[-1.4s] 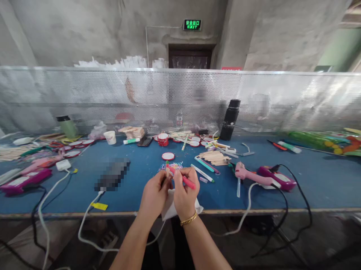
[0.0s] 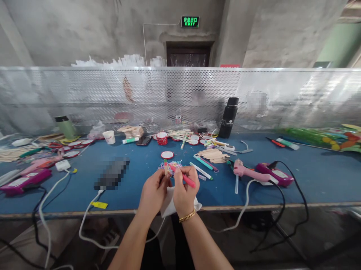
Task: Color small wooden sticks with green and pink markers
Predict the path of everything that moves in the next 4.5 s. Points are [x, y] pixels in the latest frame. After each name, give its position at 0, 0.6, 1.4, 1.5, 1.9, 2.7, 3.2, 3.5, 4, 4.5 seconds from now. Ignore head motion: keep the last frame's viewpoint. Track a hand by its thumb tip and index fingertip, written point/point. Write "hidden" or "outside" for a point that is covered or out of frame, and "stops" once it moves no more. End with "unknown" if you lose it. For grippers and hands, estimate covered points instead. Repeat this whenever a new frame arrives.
pink marker: [182, 176] [184, 172] [180, 172] [180, 172] [177, 171] [177, 168] [179, 169] [184, 168] [181, 176] [180, 175]
left hand: [170, 175]/[169, 184] [169, 174]/[169, 183] [169, 174]/[171, 179] [170, 174]/[171, 179] [167, 174]/[172, 177] [170, 172]/[173, 175] [170, 172]/[172, 176] [172, 172]/[171, 181] [170, 171]/[169, 180] [168, 172]/[168, 181]
right hand: [180, 170]/[178, 176] [179, 167]/[176, 163] [175, 168]/[173, 163] [174, 168]/[173, 163] [169, 169]/[170, 162] [170, 168]/[171, 159] [171, 168]/[172, 160] [181, 164]/[177, 157] [178, 170]/[176, 173] [178, 169]/[176, 173]

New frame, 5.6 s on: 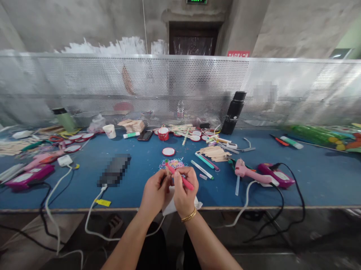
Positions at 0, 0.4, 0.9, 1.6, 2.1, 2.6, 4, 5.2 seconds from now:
pink marker: [180, 178] [183, 178] [182, 178] [187, 173] [182, 171] stops
right hand: [179, 172]/[176, 175] [181, 172]/[178, 176] [180, 172]/[178, 176] [183, 169]/[181, 165] [172, 170]/[176, 164] stops

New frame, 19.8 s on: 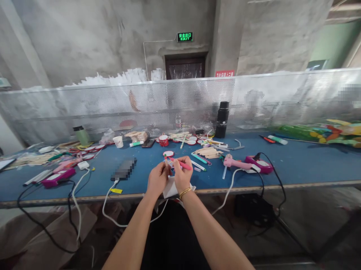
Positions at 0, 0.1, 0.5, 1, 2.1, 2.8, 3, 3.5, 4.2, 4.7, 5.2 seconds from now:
pink marker: [181, 164] [179, 164] [179, 163] [178, 164] [178, 164] [178, 163] [177, 164] [177, 161] [181, 157] [188, 160] [181, 164]
wooden stick with green and pink tip: [166, 161] [167, 161] [167, 161] [167, 162] [166, 161] [166, 162] [165, 161] [163, 156] [168, 158] [171, 155] [166, 159]
left hand: [168, 167]/[169, 174] [168, 167]/[169, 174] [169, 166]/[169, 174] [169, 167]/[169, 173] [168, 166]/[169, 173] [168, 165]/[169, 172] [168, 166]/[169, 172] [167, 159]/[171, 163] [171, 159]/[172, 166] [175, 158]/[175, 166] [170, 164]/[173, 167]
right hand: [176, 160]/[177, 164] [174, 160]/[175, 164] [175, 160]/[175, 164] [174, 160]/[175, 164] [173, 161]/[174, 164] [173, 159]/[172, 157] [169, 162]/[170, 158] [170, 158]/[173, 154] [179, 152]/[178, 149] [186, 155]/[183, 156] [178, 162]/[177, 159]

